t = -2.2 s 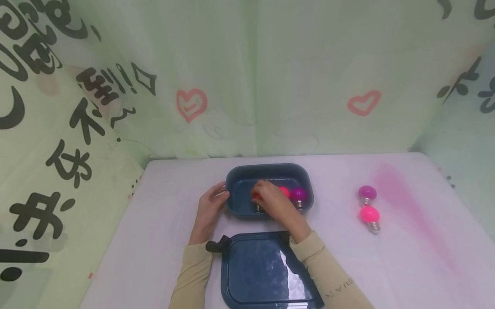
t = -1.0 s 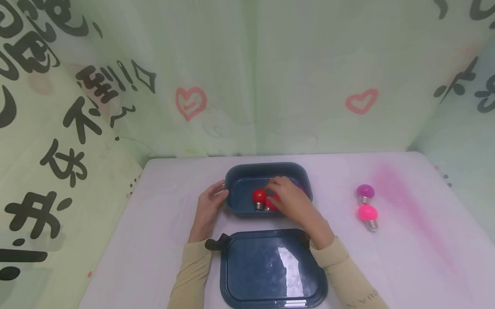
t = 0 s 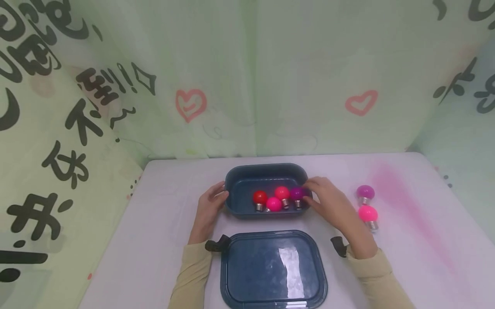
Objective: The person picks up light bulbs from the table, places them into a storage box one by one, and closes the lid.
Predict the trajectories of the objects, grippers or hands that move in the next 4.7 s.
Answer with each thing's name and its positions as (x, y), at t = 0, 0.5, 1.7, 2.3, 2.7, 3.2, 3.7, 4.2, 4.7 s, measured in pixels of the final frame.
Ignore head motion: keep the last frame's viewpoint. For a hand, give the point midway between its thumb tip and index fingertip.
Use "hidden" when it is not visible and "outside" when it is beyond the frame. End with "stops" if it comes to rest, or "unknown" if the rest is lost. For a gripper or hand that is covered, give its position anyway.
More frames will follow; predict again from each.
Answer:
pink light bulb: (369, 215) (369, 215) (366, 211) (368, 211) (360, 206) (343, 199) (313, 193) (293, 192) (273, 193)
right hand: (309, 193) (325, 196) (361, 203) (365, 208) (358, 203) (339, 196) (312, 192) (294, 189) (274, 189)

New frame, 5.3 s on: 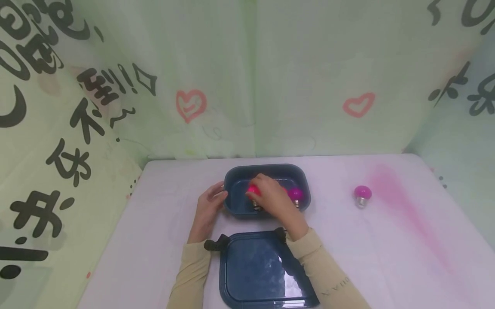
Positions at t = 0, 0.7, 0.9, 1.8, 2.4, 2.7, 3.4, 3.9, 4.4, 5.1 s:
pink light bulb: (254, 191) (244, 196) (243, 197) (242, 199) (236, 205) stops
right hand: (255, 190) (246, 194) (245, 195) (246, 196) (257, 195) (264, 194) (287, 192) (306, 187) (326, 184) (349, 183)

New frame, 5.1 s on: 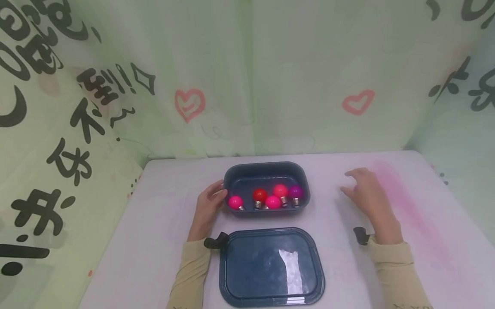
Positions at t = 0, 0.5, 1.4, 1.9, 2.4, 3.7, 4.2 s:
purple light bulb: (362, 193) (362, 193) (361, 188) (352, 183) (332, 177) (291, 174) (289, 173)
right hand: (349, 181) (361, 182) (363, 188) (353, 182) (336, 177) (296, 174) (294, 173)

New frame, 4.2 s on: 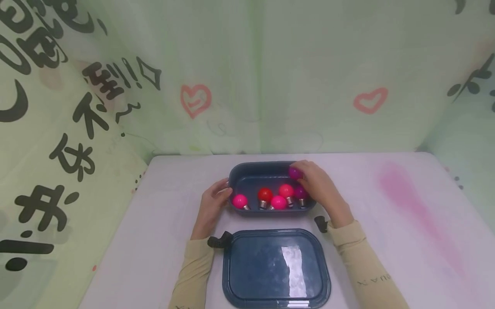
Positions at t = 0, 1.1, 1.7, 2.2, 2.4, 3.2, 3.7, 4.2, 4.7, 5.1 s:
purple light bulb: (296, 173) (289, 179) (287, 181) (289, 180) stops
left hand: (238, 184) (237, 185) (237, 186) (237, 186) (237, 185) (235, 192) (231, 203) (230, 218) (229, 234) (232, 243)
right hand: (300, 174) (295, 178) (295, 180) (297, 181) (297, 181) (316, 192) (324, 209) (321, 224) (319, 236) (319, 240)

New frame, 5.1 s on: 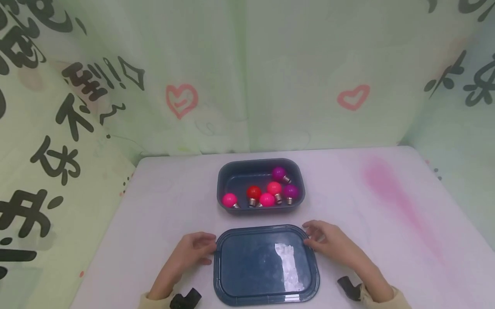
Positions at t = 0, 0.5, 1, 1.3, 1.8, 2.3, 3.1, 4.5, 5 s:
dark blue box lid: (266, 264) (267, 264) (268, 260) (269, 258) (269, 255) (271, 250) (273, 249) (266, 230) (263, 221)
left hand: (224, 240) (227, 244) (226, 241) (228, 239) (227, 234) (227, 232) (227, 237) (221, 224) (221, 224)
right hand: (308, 233) (311, 236) (314, 233) (315, 230) (315, 224) (318, 225) (320, 228) (317, 224) (317, 222)

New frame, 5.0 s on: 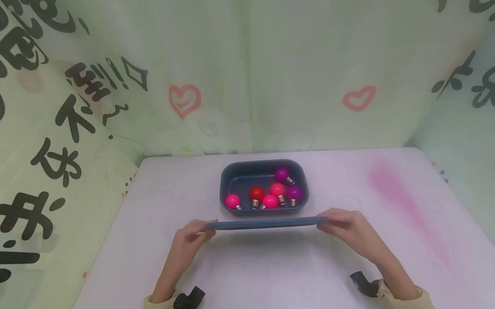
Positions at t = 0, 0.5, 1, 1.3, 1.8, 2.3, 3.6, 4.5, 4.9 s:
dark blue box lid: (267, 223) (264, 219) (262, 215) (262, 214) (264, 214) (266, 215) (265, 197) (264, 185) (264, 184)
left hand: (224, 225) (222, 224) (220, 221) (220, 219) (221, 217) (223, 215) (227, 197) (228, 185) (228, 184)
right hand: (321, 224) (319, 223) (318, 220) (318, 218) (320, 213) (319, 211) (314, 193) (313, 183) (310, 181)

